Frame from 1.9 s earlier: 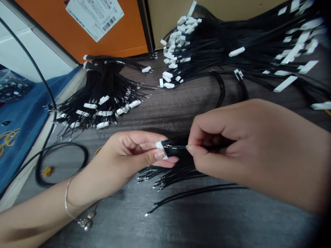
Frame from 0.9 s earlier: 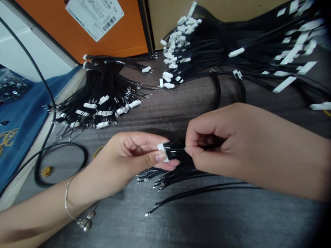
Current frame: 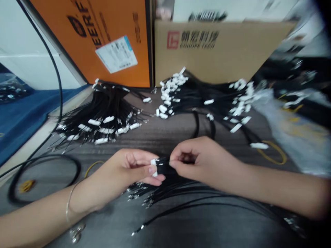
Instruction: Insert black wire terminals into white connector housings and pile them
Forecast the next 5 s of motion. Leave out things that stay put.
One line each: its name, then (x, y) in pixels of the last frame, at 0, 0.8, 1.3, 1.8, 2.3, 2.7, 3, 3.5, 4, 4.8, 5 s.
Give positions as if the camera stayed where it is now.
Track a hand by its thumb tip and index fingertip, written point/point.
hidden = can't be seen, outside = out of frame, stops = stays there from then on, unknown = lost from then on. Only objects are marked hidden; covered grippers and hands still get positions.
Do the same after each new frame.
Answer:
black wire with metal terminal: (167, 164) (165, 167) (165, 164) (166, 164) (167, 164) (163, 166) (167, 169) (169, 161) (162, 167) (163, 167) (160, 167)
left hand: (161, 170)/(165, 167) (162, 170)/(168, 169) (162, 169)/(166, 168) (162, 170)/(169, 168) (162, 171)/(170, 171) (162, 170)/(168, 169) (161, 170)/(167, 168) (161, 169)/(168, 164) (162, 169)/(163, 159) (160, 168)/(161, 156) (164, 172)/(161, 157)
right hand: (176, 166)/(173, 171) (173, 167)/(173, 174) (179, 165)/(173, 163) (176, 163)/(173, 169) (175, 165)/(173, 170) (168, 164)/(174, 172) (175, 165)/(174, 172) (177, 160)/(176, 165) (170, 167)/(174, 172) (166, 167)/(164, 162) (164, 169)/(164, 164)

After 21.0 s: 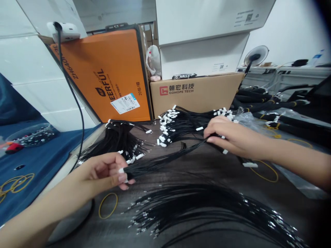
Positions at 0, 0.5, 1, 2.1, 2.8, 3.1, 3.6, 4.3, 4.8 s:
white connector housing with black wires: (123, 174) (167, 151) (160, 162) (160, 170) (159, 171) (161, 182) stops
black wire with metal terminal: hidden hidden hidden hidden (173, 181) (172, 182) (173, 185) (172, 183) (171, 174)
left hand: (130, 176)/(125, 174) (174, 152)/(169, 148) (167, 163)/(165, 161) (167, 171)/(165, 166) (166, 170)/(163, 167) (166, 182)/(164, 179) stops
right hand: (206, 141)/(205, 143) (197, 167)/(183, 146) (198, 167)/(187, 153) (174, 216)/(175, 220) (178, 184)/(181, 192) (183, 184)/(183, 189) (183, 186)/(185, 192) (180, 184)/(183, 191) (178, 176)/(178, 182)

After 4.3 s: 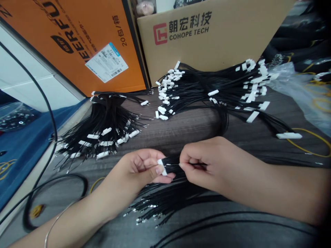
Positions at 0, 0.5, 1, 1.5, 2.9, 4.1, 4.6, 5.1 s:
black wire with metal terminal: (175, 165) (174, 155) (174, 170) (172, 170) (178, 164) (178, 181) (175, 167) (171, 164)
right hand: (187, 166)/(191, 175) (185, 158)/(184, 166) (185, 170)/(191, 178) (179, 167)/(184, 177) (191, 165)/(194, 175) (185, 186)/(184, 195) (186, 164)/(191, 173) (178, 163)/(185, 172)

